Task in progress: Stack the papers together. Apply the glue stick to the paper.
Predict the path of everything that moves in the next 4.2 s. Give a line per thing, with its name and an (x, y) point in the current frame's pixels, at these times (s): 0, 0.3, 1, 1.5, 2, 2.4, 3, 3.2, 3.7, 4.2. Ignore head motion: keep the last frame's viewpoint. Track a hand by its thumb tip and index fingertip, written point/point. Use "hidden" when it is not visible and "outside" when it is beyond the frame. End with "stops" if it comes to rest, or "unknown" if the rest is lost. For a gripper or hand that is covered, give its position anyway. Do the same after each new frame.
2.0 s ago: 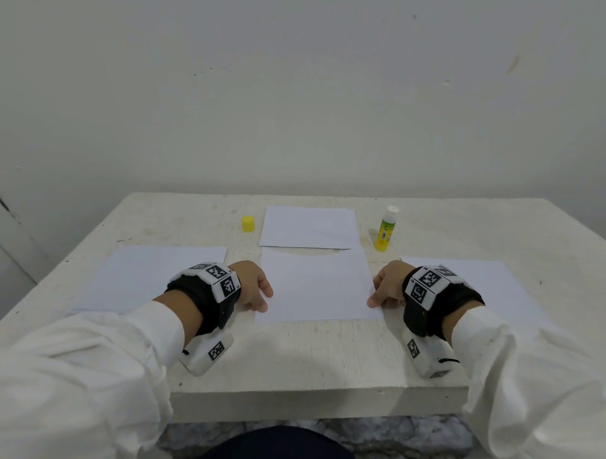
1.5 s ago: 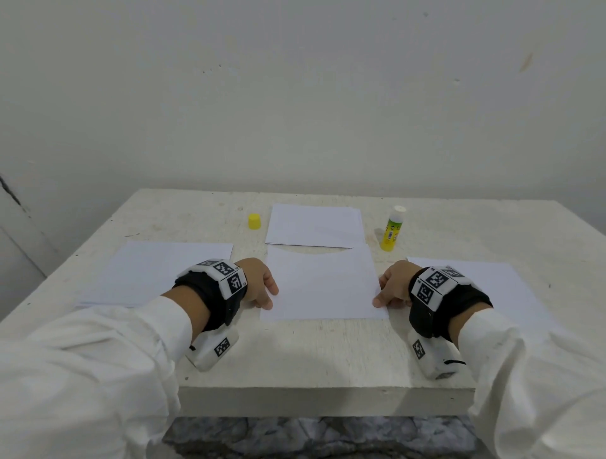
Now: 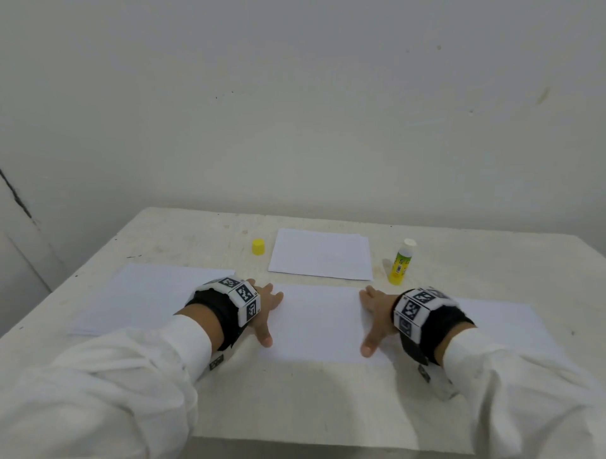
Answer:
white paper sheet: (320, 322) (320, 322) (320, 322) (320, 322) (319, 317) (321, 275) (321, 258) (321, 256) (317, 254) (317, 254)
left hand: (269, 341)/(279, 287) (311, 349)/(289, 293) (274, 354)/(276, 284) (268, 357)/(276, 285) (283, 335)/(279, 266) (271, 279)/(281, 266) (278, 258)/(279, 255) (277, 255)/(282, 252) (432, 321)/(415, 304) (457, 335)/(433, 282)
right hand: (360, 348)/(363, 284) (364, 351)/(365, 287) (371, 356)/(353, 296) (303, 354)/(296, 285) (372, 361)/(360, 294) (357, 297)/(359, 290) (348, 270)/(358, 262) (347, 270)/(355, 264) (481, 348)/(510, 343) (469, 356)/(506, 354)

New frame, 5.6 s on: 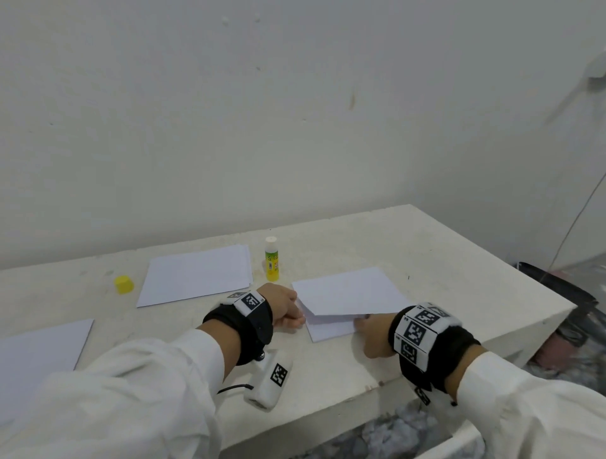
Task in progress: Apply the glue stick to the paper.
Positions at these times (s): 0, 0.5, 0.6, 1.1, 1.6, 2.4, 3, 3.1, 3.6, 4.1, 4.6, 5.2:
yellow glue stick: (272, 259) (272, 259) (272, 259) (272, 259) (272, 258) (180, 286) (142, 293) (139, 298) (235, 280) (183, 287) (123, 344) (240, 329)
white paper sheet: (350, 293) (352, 291) (352, 293) (312, 312) (216, 340) (195, 350) stops
left hand: (298, 319)/(299, 299) (322, 303)/(319, 290) (325, 308)/(321, 294) (260, 333)/(255, 312) (159, 367)/(162, 338) (143, 387)/(157, 345) (148, 388)/(158, 339) (147, 388)/(159, 340) (145, 387)/(153, 337) (142, 398)/(147, 330) (135, 398)/(146, 347) (140, 395)/(141, 331)
right hand: (367, 342)/(364, 322) (364, 341)/(359, 301) unknown

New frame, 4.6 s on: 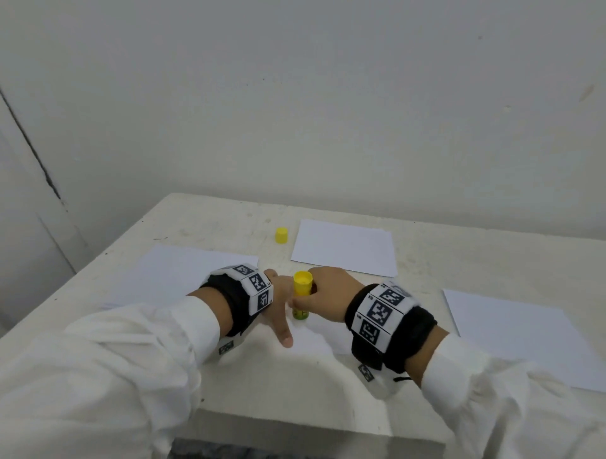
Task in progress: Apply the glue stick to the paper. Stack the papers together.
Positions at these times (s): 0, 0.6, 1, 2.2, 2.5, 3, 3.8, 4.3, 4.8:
yellow glue stick: (302, 294) (415, 327) (414, 269) (441, 269) (441, 250) (424, 261) stops
left hand: (289, 342)/(296, 299) (291, 341)/(292, 283) (291, 342)/(306, 282) (376, 339)/(376, 288) (375, 342)/(373, 297) (367, 339)/(369, 301) (159, 302)/(156, 266) (161, 303)/(158, 269) (162, 304)/(157, 271)
right hand: (290, 298)/(306, 299) (397, 328)/(416, 329) (398, 271)/(414, 274) (443, 282)/(446, 277) (433, 244)/(442, 270) (415, 274)/(427, 267) (224, 287)/(257, 264) (218, 300)/(252, 277) (210, 282)/(246, 229)

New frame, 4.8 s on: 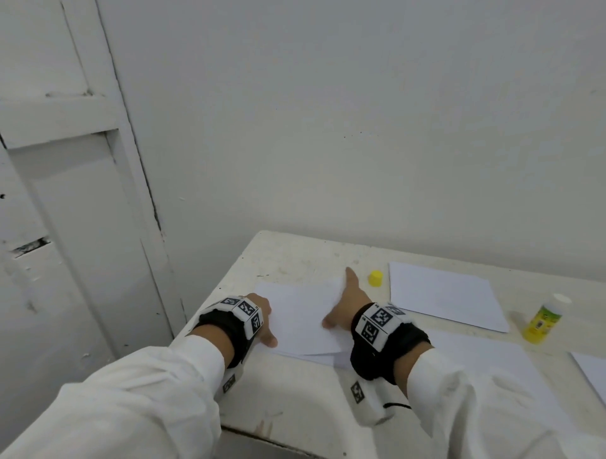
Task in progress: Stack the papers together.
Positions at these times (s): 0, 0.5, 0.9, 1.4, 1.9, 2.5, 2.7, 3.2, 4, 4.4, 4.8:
white paper sheet: (301, 317) (294, 315) (292, 315) (296, 309) (297, 311) (356, 319) (454, 351) (554, 402) (568, 414) (584, 414) (600, 421)
left hand: (274, 342)/(263, 307) (271, 337)/(250, 290) (257, 291)/(247, 287) (255, 302)/(245, 290) (251, 302)/(247, 305) (297, 316)/(304, 303) (368, 345)/(376, 336) (420, 386)/(429, 376) (422, 393)/(428, 381) stops
right hand: (323, 325)/(350, 272) (318, 339)/(321, 328) (324, 336)/(323, 323) (325, 317)/(331, 322) (326, 312)/(336, 314) (395, 342)/(402, 317) (484, 383)/(485, 371) (547, 408)/(558, 411) (541, 419)/(545, 409) (553, 414)/(564, 417) (559, 422)/(557, 409)

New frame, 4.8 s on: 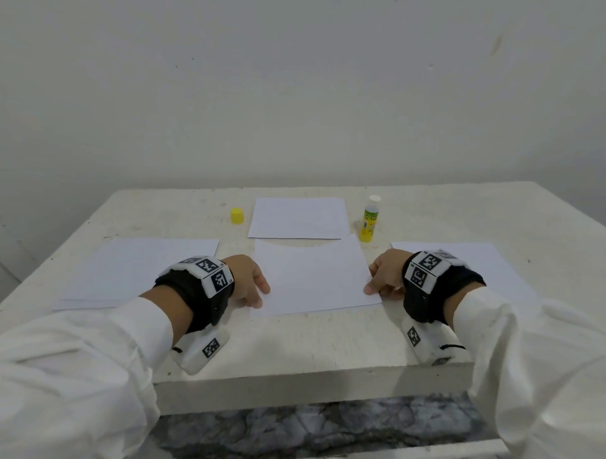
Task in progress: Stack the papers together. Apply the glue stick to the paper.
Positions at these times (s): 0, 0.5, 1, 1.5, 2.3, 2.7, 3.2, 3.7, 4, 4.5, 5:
white paper sheet: (312, 275) (309, 279) (276, 266) (276, 266) (276, 266) (276, 266) (276, 266) (306, 266) (292, 226) (292, 206) (298, 212)
left hand: (259, 304)/(267, 293) (260, 303)/(263, 272) (260, 306)/(266, 255) (262, 303)/(262, 249) (288, 312)/(286, 250) (267, 319)/(266, 256) (268, 314)/(262, 252) (262, 282)/(273, 249) (247, 249)/(259, 232) (275, 237)/(261, 212) (272, 241)/(259, 205)
right hand: (367, 295)/(372, 287) (366, 295)/(374, 277) (267, 314)/(275, 278) (350, 294)/(347, 242) (368, 298)/(354, 246) (292, 307)/(299, 271) (355, 300)/(338, 242) (353, 299)/(341, 245) (341, 258)/(346, 245) (318, 236)/(332, 228) (325, 246)/(340, 237)

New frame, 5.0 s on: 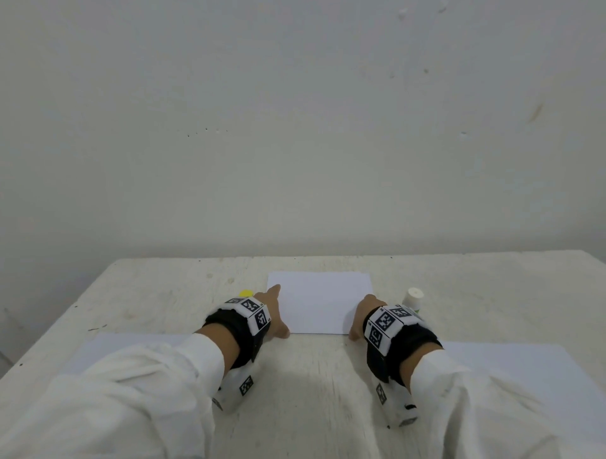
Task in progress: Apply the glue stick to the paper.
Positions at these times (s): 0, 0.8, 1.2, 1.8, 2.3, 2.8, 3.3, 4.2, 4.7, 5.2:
yellow glue stick: (412, 302) (412, 302) (412, 302) (412, 302) (412, 302) (412, 302) (412, 302) (316, 334) (300, 345) (387, 338)
white paper sheet: (516, 379) (516, 379) (516, 379) (554, 407) outside (571, 418) (407, 434) outside stops
left hand: (288, 333)/(273, 283) (476, 403)/(445, 365) (486, 399)/(427, 342) (510, 403)/(478, 341) (490, 407)/(485, 391) (472, 408)/(457, 375) (313, 415)/(319, 385) (264, 450)/(271, 383) (262, 453)/(270, 379) (261, 452)/(263, 379)
right hand: (349, 333)/(365, 318) (542, 421)/(573, 410) (562, 429)/(601, 436) (564, 434)/(564, 382) outside/(504, 451) (594, 439)/(582, 425) (424, 343)/(432, 319) (309, 336)/(322, 335) (294, 341)/(308, 333) (380, 337)/(394, 329)

